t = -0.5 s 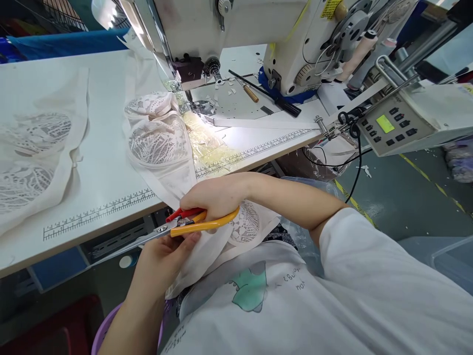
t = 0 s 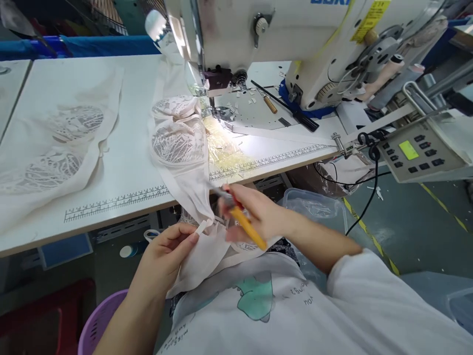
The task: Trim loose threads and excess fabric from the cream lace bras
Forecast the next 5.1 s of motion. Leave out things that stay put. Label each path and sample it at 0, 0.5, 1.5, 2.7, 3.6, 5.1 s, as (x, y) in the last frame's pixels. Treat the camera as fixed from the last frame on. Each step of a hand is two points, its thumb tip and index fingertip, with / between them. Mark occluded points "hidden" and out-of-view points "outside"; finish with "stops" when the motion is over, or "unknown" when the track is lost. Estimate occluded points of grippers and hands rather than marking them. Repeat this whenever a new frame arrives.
scissors with red and orange handles: (234, 206) (229, 248) (232, 233) (237, 232) (262, 203) (253, 218)
cream lace bra: (203, 256) (199, 265) (213, 268) (207, 261) (224, 257) (215, 255)
left hand: (200, 233)/(198, 233) (200, 244)/(195, 248) (213, 249)/(211, 238) (173, 257)/(182, 250) (235, 226)/(235, 214) (221, 216)/(220, 233)
right hand: (217, 240)/(228, 217) (232, 284)/(244, 258) (216, 257)/(225, 237) (240, 247)/(239, 238) (235, 227)/(252, 216) (245, 238)/(267, 226)

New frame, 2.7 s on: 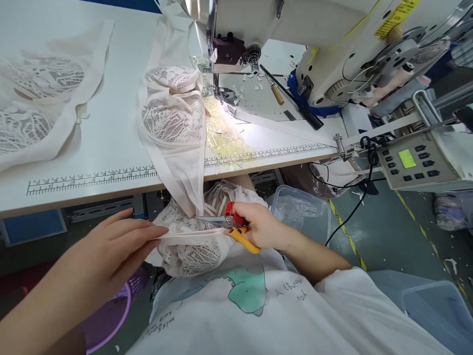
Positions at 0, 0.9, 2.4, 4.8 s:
scissors with red and orange handles: (230, 223) (264, 195) (248, 211) (204, 186)
cream lace bra: (196, 251) (222, 244) (210, 243) (242, 241)
cream lace bra: (171, 113) (171, 113) (171, 113) (132, 234)
left hand: (157, 245)/(168, 238) (231, 217)/(231, 205) (216, 205)/(212, 223) unknown
right hand: (232, 239)/(231, 229) (232, 218)/(250, 207) (239, 230)/(261, 220) (206, 210)/(199, 188)

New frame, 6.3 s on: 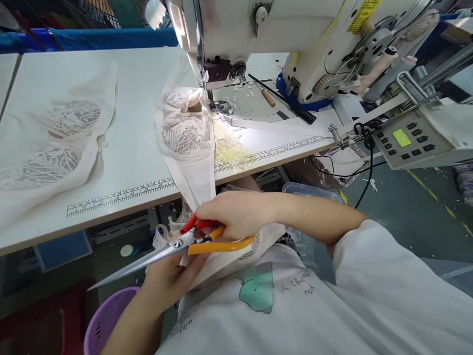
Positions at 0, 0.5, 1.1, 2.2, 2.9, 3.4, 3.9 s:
scissors with red and orange handles: (191, 240) (188, 210) (188, 219) (233, 235) (281, 202) (238, 226) (243, 227)
cream lace bra: (211, 264) (215, 251) (216, 253) (200, 258) (229, 242) (226, 252) (206, 252)
left hand: (203, 253)/(210, 247) (207, 235)/(199, 238) (207, 230)/(210, 226) (203, 236)/(204, 244) (207, 243)/(209, 237) (218, 240)/(219, 246) unknown
right hand: (214, 241)/(216, 233) (211, 220)/(218, 207) (211, 224)/(215, 213) (232, 261)/(249, 247) (264, 215)/(270, 209) (246, 234)/(239, 226) (249, 240)/(252, 233)

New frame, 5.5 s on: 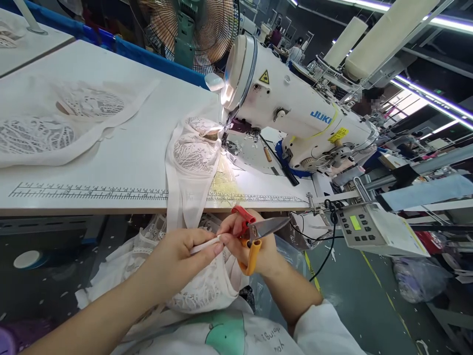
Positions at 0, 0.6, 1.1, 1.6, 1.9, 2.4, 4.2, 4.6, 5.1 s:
scissors with red and orange handles: (249, 234) (226, 260) (209, 274) (234, 297) (231, 289) (230, 270) (228, 271) (236, 275) (244, 269)
cream lace bra: (203, 281) (178, 280) (155, 295) (169, 314) (165, 313) (173, 283) (184, 283) (187, 284) (208, 278)
left hand: (223, 241)/(216, 264) (177, 240)/(172, 236) (160, 268)/(125, 300) unknown
right hand: (219, 242)/(233, 238) (212, 280)/(221, 268) (203, 294)/(206, 278) (209, 322)/(223, 306) (205, 324)/(220, 306) (210, 283)/(218, 273) (218, 280)/(230, 276) (220, 284)/(223, 281) (230, 282)/(232, 271)

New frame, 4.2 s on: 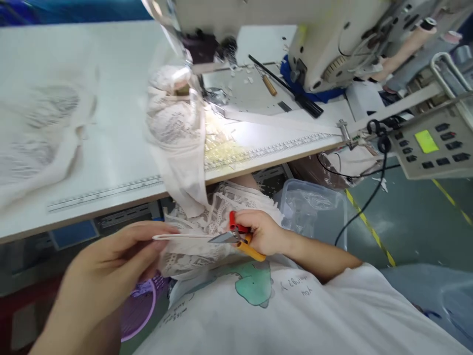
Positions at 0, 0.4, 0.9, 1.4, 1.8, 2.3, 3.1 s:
scissors with red and orange handles: (238, 237) (249, 238) (257, 230) (243, 192) (235, 193) (239, 219) (243, 216)
cream lace bra: (194, 256) (195, 258) (217, 248) (218, 248) (205, 251) (203, 246) (201, 246)
right hand: (228, 247)/(242, 241) (234, 248)/(237, 245) (243, 245)/(246, 233) (217, 216)/(226, 205) (218, 233)/(226, 208) (242, 258)/(249, 230) (234, 241)/(258, 226)

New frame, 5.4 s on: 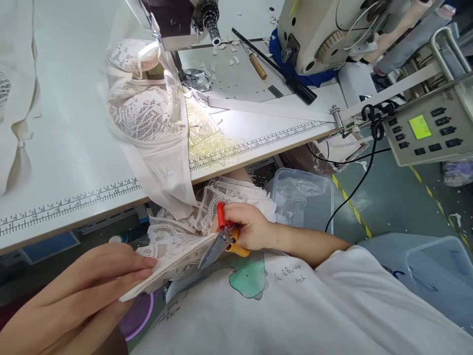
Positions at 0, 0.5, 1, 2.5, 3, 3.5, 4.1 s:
scissors with red and orange handles: (225, 238) (223, 228) (225, 230) (273, 201) (283, 200) (251, 215) (257, 196)
cream lace bra: (174, 256) (174, 260) (173, 265) (214, 248) (220, 248) (169, 279) (185, 243)
right hand: (213, 249)/(221, 238) (206, 242)/(219, 235) (207, 252)/(217, 237) (262, 215)/(264, 210) (263, 219)/(268, 204) (239, 234)/(245, 220) (239, 215)/(247, 203)

